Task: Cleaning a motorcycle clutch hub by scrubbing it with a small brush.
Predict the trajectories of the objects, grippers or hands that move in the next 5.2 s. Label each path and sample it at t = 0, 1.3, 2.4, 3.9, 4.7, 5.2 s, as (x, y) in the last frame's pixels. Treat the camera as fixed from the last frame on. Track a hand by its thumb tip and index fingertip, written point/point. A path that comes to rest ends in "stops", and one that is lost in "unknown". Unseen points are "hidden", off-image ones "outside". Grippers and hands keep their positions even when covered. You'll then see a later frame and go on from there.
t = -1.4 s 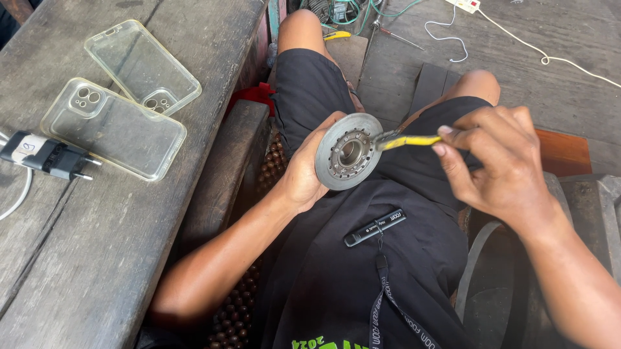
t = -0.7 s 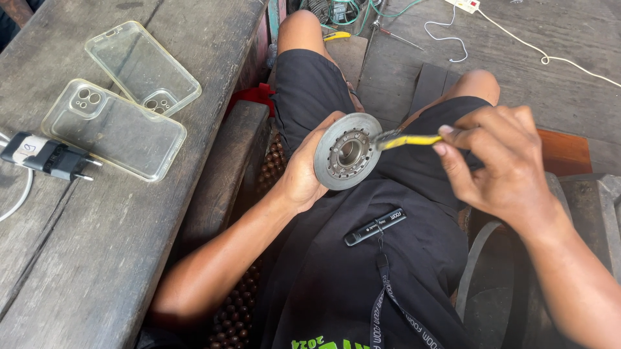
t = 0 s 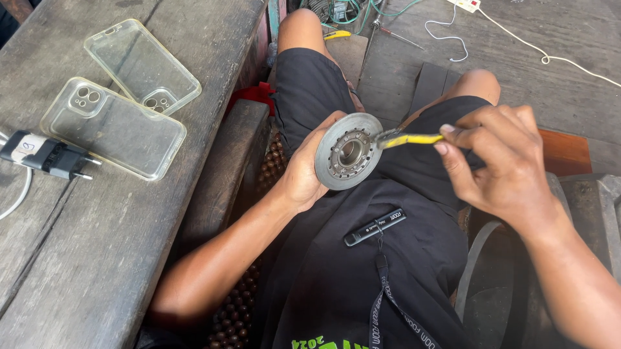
small yellow-handled brush: (420, 140) (410, 145) (420, 140) (406, 155) (419, 138) (406, 151)
left hand: (340, 128)/(355, 136) (339, 130)/(356, 136) (342, 130)/(364, 133) (347, 134)/(366, 139) (331, 125)/(367, 133) (333, 135)/(359, 145)
right hand: (440, 140)/(452, 143) (431, 147)/(442, 149) (440, 139)/(450, 145) (422, 157)/(435, 163) (440, 139)/(449, 145) (426, 150)/(438, 159)

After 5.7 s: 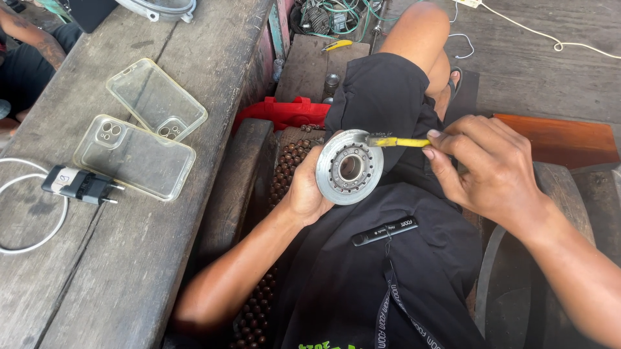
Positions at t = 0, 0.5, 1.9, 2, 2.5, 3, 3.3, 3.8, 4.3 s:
round metal clutch hub: (349, 167) (355, 172) (345, 162) (344, 165) (357, 176) (358, 176) (361, 173) (363, 172) (355, 170)
small yellow-handled brush: (408, 142) (400, 156) (406, 145) (402, 147) (399, 155) (399, 154) stops
left hand: (331, 144)/(356, 154) (342, 151)/(364, 157) (313, 137)/(348, 126) (316, 132)/(354, 132) (345, 156)/(363, 167) (342, 163)/(355, 174) (346, 160)/(356, 168) (345, 151)/(364, 167) (339, 147)/(351, 167)
right hand: (428, 142)/(441, 151) (417, 159)/(430, 165) (425, 153)/(437, 158) (422, 157)/(434, 160) (418, 164)/(430, 167) stops

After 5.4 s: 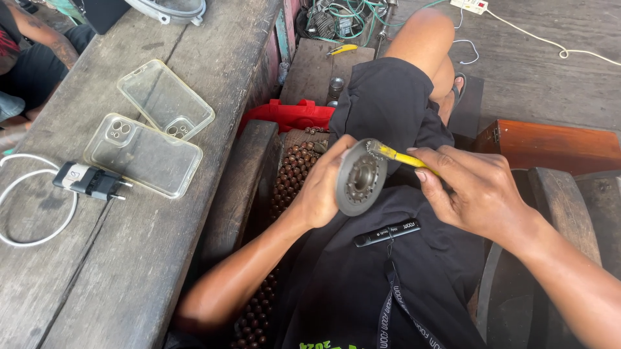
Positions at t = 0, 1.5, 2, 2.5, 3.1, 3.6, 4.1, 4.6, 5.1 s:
left hand: (347, 152)/(358, 172) (336, 146)/(359, 161) (349, 152)/(357, 173) (346, 152)/(358, 175) (338, 146)/(363, 164) (352, 152)/(356, 175) (348, 152)/(356, 175) (337, 149)/(356, 168) (346, 150)/(357, 173)

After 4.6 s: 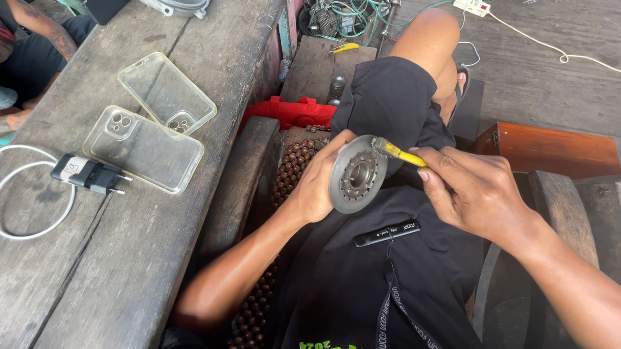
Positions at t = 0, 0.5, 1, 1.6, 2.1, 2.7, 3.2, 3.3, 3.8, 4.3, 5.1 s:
round metal clutch hub: (359, 174) (362, 177) (365, 180) (365, 178) (369, 183) (366, 181) (369, 178) (367, 178) (365, 177) (365, 181) (358, 168)
small yellow-handled brush: (408, 157) (406, 160) (405, 165) (407, 154) (395, 178) (400, 163) (395, 159) (382, 180) (379, 184) (393, 173) (371, 191)
left hand: (341, 146)/(360, 166) (351, 148)/(360, 171) (356, 151)/(361, 173) (352, 148)/(358, 174) (357, 152)/(377, 176) (354, 154)/(378, 170) (356, 147)/(384, 150) (356, 144)/(364, 175) (350, 145)/(368, 175) (356, 148)/(373, 173) (344, 138)/(349, 167)
right hand: (426, 167)/(418, 152) (423, 172)/(415, 155) (421, 176)/(413, 159) (425, 166)/(415, 149) (408, 193)/(407, 177) (420, 175)/(415, 165) (415, 176)/(414, 169) (402, 188)/(393, 179) (399, 190)/(394, 183) (413, 180)/(407, 172) (398, 198)/(381, 188)

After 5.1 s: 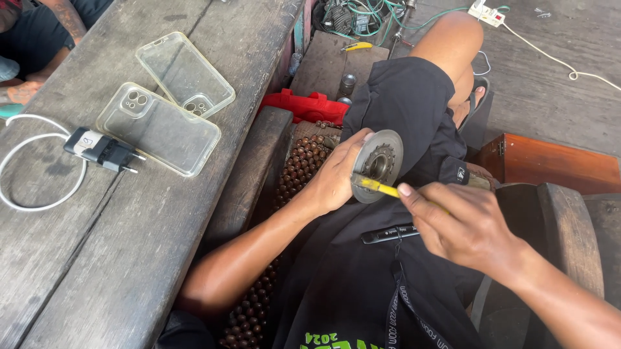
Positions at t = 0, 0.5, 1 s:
small yellow-handled brush: (390, 190) (395, 184) (408, 177)
right hand: (416, 199)/(402, 187) (417, 192)/(409, 182) (426, 185)/(423, 179)

